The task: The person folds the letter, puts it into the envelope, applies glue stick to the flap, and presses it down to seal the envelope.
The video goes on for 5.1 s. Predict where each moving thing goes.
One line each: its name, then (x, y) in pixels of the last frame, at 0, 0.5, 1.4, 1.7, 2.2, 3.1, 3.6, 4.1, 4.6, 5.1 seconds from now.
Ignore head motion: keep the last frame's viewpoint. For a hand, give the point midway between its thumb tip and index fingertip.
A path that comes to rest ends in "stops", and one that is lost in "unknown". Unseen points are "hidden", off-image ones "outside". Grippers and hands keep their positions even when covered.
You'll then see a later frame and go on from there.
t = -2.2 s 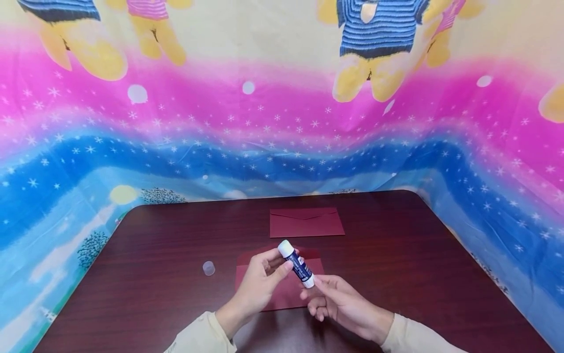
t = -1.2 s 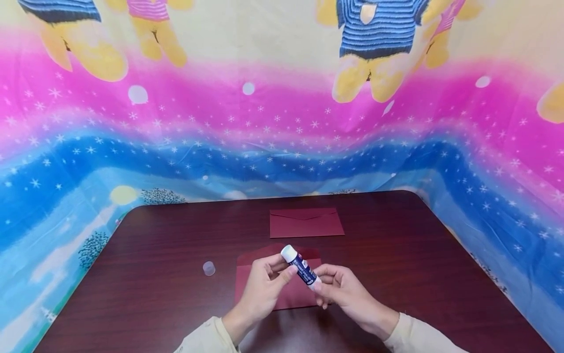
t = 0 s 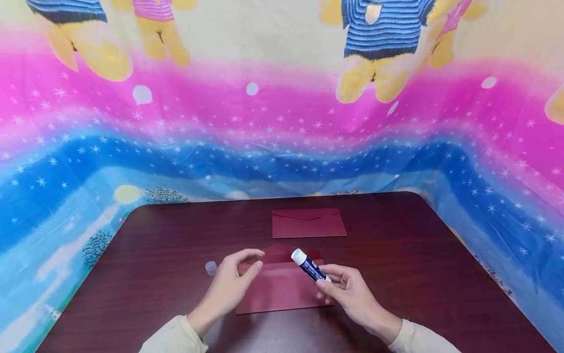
blue and white glue stick: (311, 268) (310, 270) (309, 271) (306, 266) (296, 277) (293, 284) (293, 284) (292, 284) (294, 287) (302, 286)
small translucent glue cap: (211, 268) (211, 268) (213, 261) (239, 261) (265, 270) (270, 283) (271, 282) (271, 283) (276, 285) (284, 283)
left hand: (266, 260) (232, 254) (223, 266) (245, 262) (270, 273) (275, 286) (277, 287) (276, 287) (281, 287) (287, 285)
right hand: (318, 278) (318, 280) (317, 278) (314, 272) (304, 282) (298, 289) (298, 291) (294, 291) (289, 292) (297, 289)

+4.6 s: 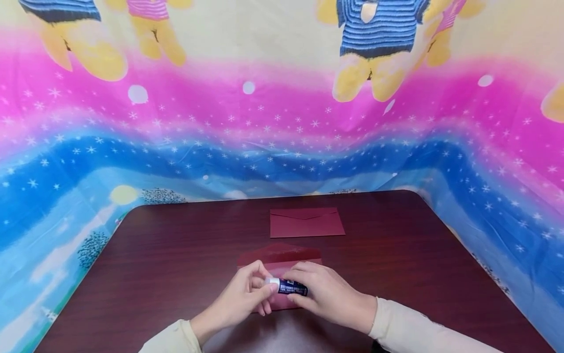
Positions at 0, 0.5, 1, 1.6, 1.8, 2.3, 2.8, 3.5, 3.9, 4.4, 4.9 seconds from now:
blue and white glue stick: (291, 286) (299, 285) (320, 273) (350, 260) (359, 256) (378, 250) (386, 248) stops
small translucent glue cap: (272, 284) (281, 282) (303, 266) (337, 247) (347, 241) (368, 235) (378, 235) stops
left hand: (278, 286) (284, 285) (282, 288) (283, 291) (283, 293) (283, 291) (283, 293) (282, 296) (281, 295) (272, 281) (259, 266)
right hand: (286, 292) (294, 288) (317, 276) (350, 259) (359, 254) (379, 248) (388, 246) (389, 247) (390, 245) (380, 232) (350, 251)

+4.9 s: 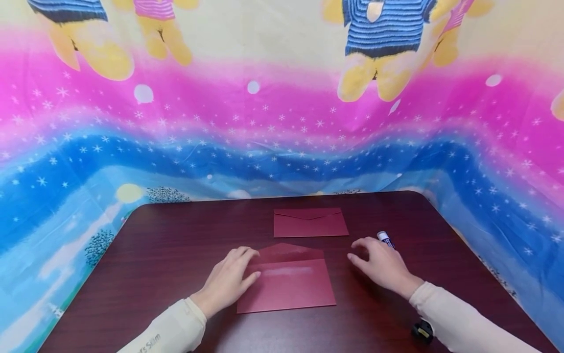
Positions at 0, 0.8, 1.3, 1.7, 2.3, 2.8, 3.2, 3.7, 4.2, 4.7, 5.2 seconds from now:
left hand: (262, 266) (260, 264) (269, 272) (271, 278) (299, 285) (285, 287) (263, 287) stops
right hand: (354, 252) (317, 263) (311, 272) (309, 279) (309, 279) (309, 279) (307, 280) (288, 281) (269, 293) (279, 294) (303, 291)

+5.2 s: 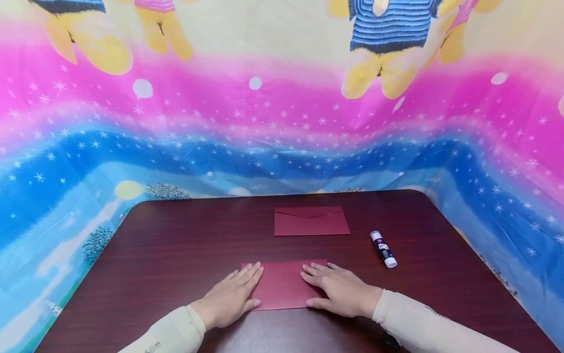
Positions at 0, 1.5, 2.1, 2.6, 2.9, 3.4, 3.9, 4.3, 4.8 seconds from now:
dark red envelope: (285, 284) (287, 282) (286, 283) (287, 283) (287, 283) (283, 285) (267, 278) (251, 269) (238, 262)
left hand: (265, 288) (275, 289) (264, 291) (266, 293) (267, 302) (264, 315) (248, 306) (234, 297) (220, 287)
right hand: (305, 290) (318, 291) (318, 291) (317, 287) (322, 301) (320, 312) (301, 308) (283, 298) (265, 290)

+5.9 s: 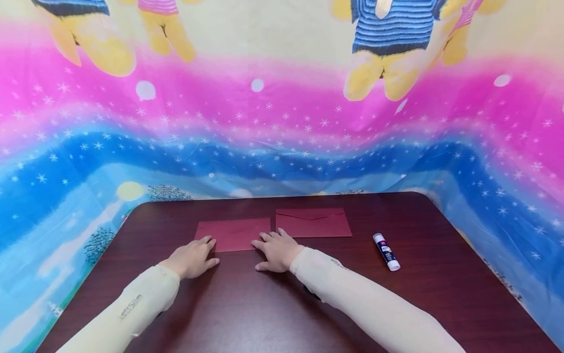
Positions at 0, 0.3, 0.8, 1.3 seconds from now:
left hand: (218, 253) (220, 244) (222, 239) (220, 233)
right hand: (255, 256) (256, 250) (258, 247) (265, 239)

